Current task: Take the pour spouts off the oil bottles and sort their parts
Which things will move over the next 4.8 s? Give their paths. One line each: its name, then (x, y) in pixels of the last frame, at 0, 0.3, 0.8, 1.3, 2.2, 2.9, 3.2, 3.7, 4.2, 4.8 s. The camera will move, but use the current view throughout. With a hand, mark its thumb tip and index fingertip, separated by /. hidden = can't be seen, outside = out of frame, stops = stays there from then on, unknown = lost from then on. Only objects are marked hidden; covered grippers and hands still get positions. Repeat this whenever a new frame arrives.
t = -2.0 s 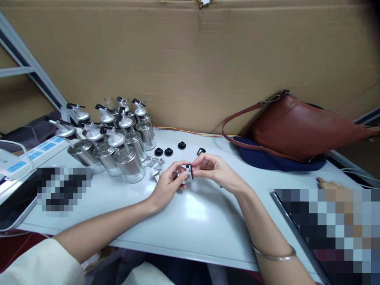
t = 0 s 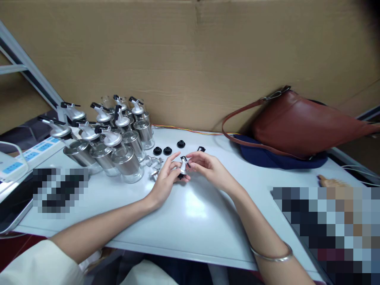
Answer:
silver pour spout with black lever: (183, 168) (186, 170) (187, 173) (194, 179) (225, 155) (229, 159) (237, 152) (233, 160) (215, 163) (216, 179)
glass oil bottle with steel sleeve: hidden hidden hidden hidden hidden (140, 89) (166, 104) (195, 196) (200, 199) (200, 206)
left hand: (182, 167)/(179, 154) (186, 170)/(180, 155) (190, 173)/(184, 159) (194, 177)/(189, 160) (143, 87)/(142, 84) (145, 67)/(138, 61) (156, 63)/(156, 55) (206, 182)/(202, 171) (208, 189)/(200, 162) (210, 195)/(197, 179)
right hand: (189, 165)/(186, 159) (191, 171)/(184, 157) (190, 176)/(182, 161) (198, 185)/(186, 173) (225, 141)/(224, 146) (223, 144)/(224, 146) (237, 137)/(236, 138) (244, 155)/(231, 149) (222, 167)/(208, 167) (218, 192)/(200, 181)

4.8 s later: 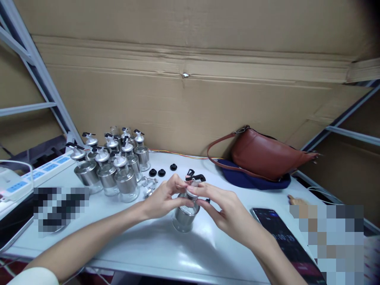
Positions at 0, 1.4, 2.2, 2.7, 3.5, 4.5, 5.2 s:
silver pour spout with black lever: (194, 188) (166, 119) (145, 129) stops
glass oil bottle with steel sleeve: (186, 213) (159, 142) (148, 147) stops
silver spout body: (148, 192) (148, 192) (148, 192) (161, 188) (179, 190) (182, 192) (178, 190)
left hand: (192, 203)/(184, 192) (182, 224)/(190, 210) (181, 223)/(187, 215) (181, 220)/(187, 218) (177, 194)/(178, 185) (180, 206)/(183, 191) (179, 201)/(178, 192)
right hand: (198, 201)/(185, 192) (157, 139)/(169, 120) (153, 160)/(148, 156) (166, 188)/(167, 191) (186, 182)/(183, 188) (185, 186)/(187, 191) (211, 200)/(210, 199)

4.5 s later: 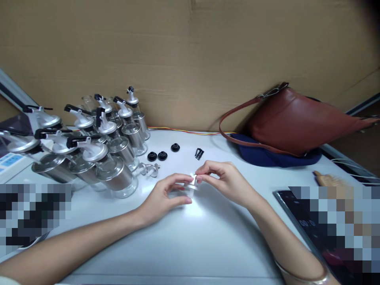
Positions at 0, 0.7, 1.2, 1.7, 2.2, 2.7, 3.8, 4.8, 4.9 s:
silver spout body: (192, 183) (186, 179) (186, 178) (188, 181) (188, 183) (189, 184) (194, 186) (198, 177) (193, 181)
black rubber stopper: (162, 156) (162, 156) (162, 156) (162, 156) (162, 156) (162, 156) (164, 154) (184, 180) (185, 182)
tiny black spout cap: hidden (223, 185) (205, 173) (198, 170) (197, 174) (197, 176) hidden hidden hidden
left hand: (191, 201)/(194, 182) (189, 194)/(186, 182) (189, 193)/(184, 176) (191, 197)/(189, 175) (190, 198)/(190, 176) (192, 201)/(187, 178) (165, 157)/(168, 147) (180, 180)/(178, 176) (181, 183)/(180, 178)
right hand: (196, 176)/(199, 181) (228, 186)/(224, 184) (208, 175)/(210, 174) (198, 172)/(198, 170) (198, 178)/(202, 178) (199, 179)/(184, 178) (205, 185)/(198, 182) (199, 179)/(205, 178) (195, 184)/(201, 181)

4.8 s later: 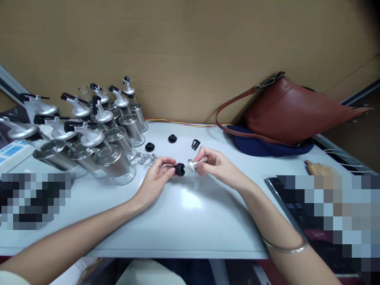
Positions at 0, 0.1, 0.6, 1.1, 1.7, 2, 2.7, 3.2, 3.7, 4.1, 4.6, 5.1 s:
silver spout body: (193, 165) (188, 168) (187, 173) (184, 173) (180, 167) (180, 167) (181, 173) (179, 172) (179, 172) (175, 170) (177, 172) (180, 175)
black rubber stopper: (180, 169) (180, 171) (179, 173) (177, 173) (173, 165) (174, 166) (176, 173) (174, 172) (175, 172) (171, 170) (174, 172) (177, 176)
left hand: (175, 168)/(174, 164) (177, 170)/(175, 166) (179, 177)/(176, 170) (180, 179)/(174, 173) (174, 162)/(174, 165) (176, 164)/(175, 168) (180, 174)/(176, 176) (179, 171)/(175, 174) (179, 171)/(175, 175) (177, 167)/(172, 172) (177, 170)/(173, 175) (178, 171)/(173, 178)
right hand: (194, 166)/(199, 165) (189, 170)/(196, 168) (187, 176)/(193, 174) (186, 178)/(191, 179) (185, 172)/(185, 171) (185, 171)/(182, 168) (183, 173)/(182, 179) (180, 173)/(180, 179) (180, 170)/(183, 179) (181, 170)/(182, 177) (179, 171)/(180, 177) (180, 167)/(189, 181)

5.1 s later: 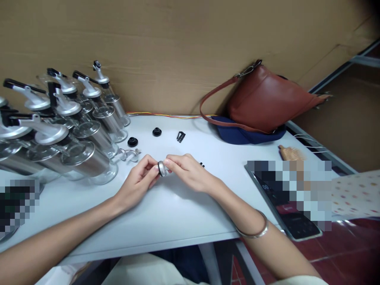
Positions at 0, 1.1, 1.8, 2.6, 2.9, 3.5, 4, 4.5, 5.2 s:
silver spout body: (163, 169) (171, 168) (172, 171) (162, 161) (162, 162) (163, 163) (163, 164) (165, 166) (164, 172)
black rubber stopper: (159, 169) (166, 172) (170, 176) (162, 166) (162, 166) (163, 167) (163, 168) (165, 171) (163, 177)
left hand: (160, 165)/(156, 173) (162, 173)/(165, 172) (168, 181)/(163, 176) (158, 164)/(163, 160) (162, 167)/(160, 162) (163, 169)/(159, 163) (165, 174)/(156, 166) (166, 177)/(161, 168) (164, 185)/(161, 173)
right hand: (162, 160)/(173, 174) (168, 156)/(183, 170) (168, 158)/(173, 168) (165, 167)/(161, 164) (166, 167)/(161, 166) (167, 170)/(161, 165) (170, 175)/(161, 169) (169, 177)/(168, 171) (170, 183)/(167, 178)

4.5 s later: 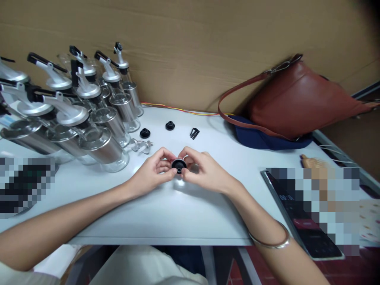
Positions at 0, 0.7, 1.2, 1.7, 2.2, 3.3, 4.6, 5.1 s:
left hand: (180, 173)/(174, 163) (176, 181)/(174, 168) (177, 176)/(173, 165) (179, 172)/(174, 160) (179, 173)/(171, 161) (181, 172)/(170, 166) (177, 167)/(178, 153) (176, 164)/(177, 154)
right hand: (183, 173)/(181, 167) (183, 180)/(181, 174) (182, 177)/(181, 170) (175, 168)/(182, 169) (175, 168)/(181, 167) (174, 166)/(181, 164) (181, 171)/(183, 159) (183, 171)/(184, 161)

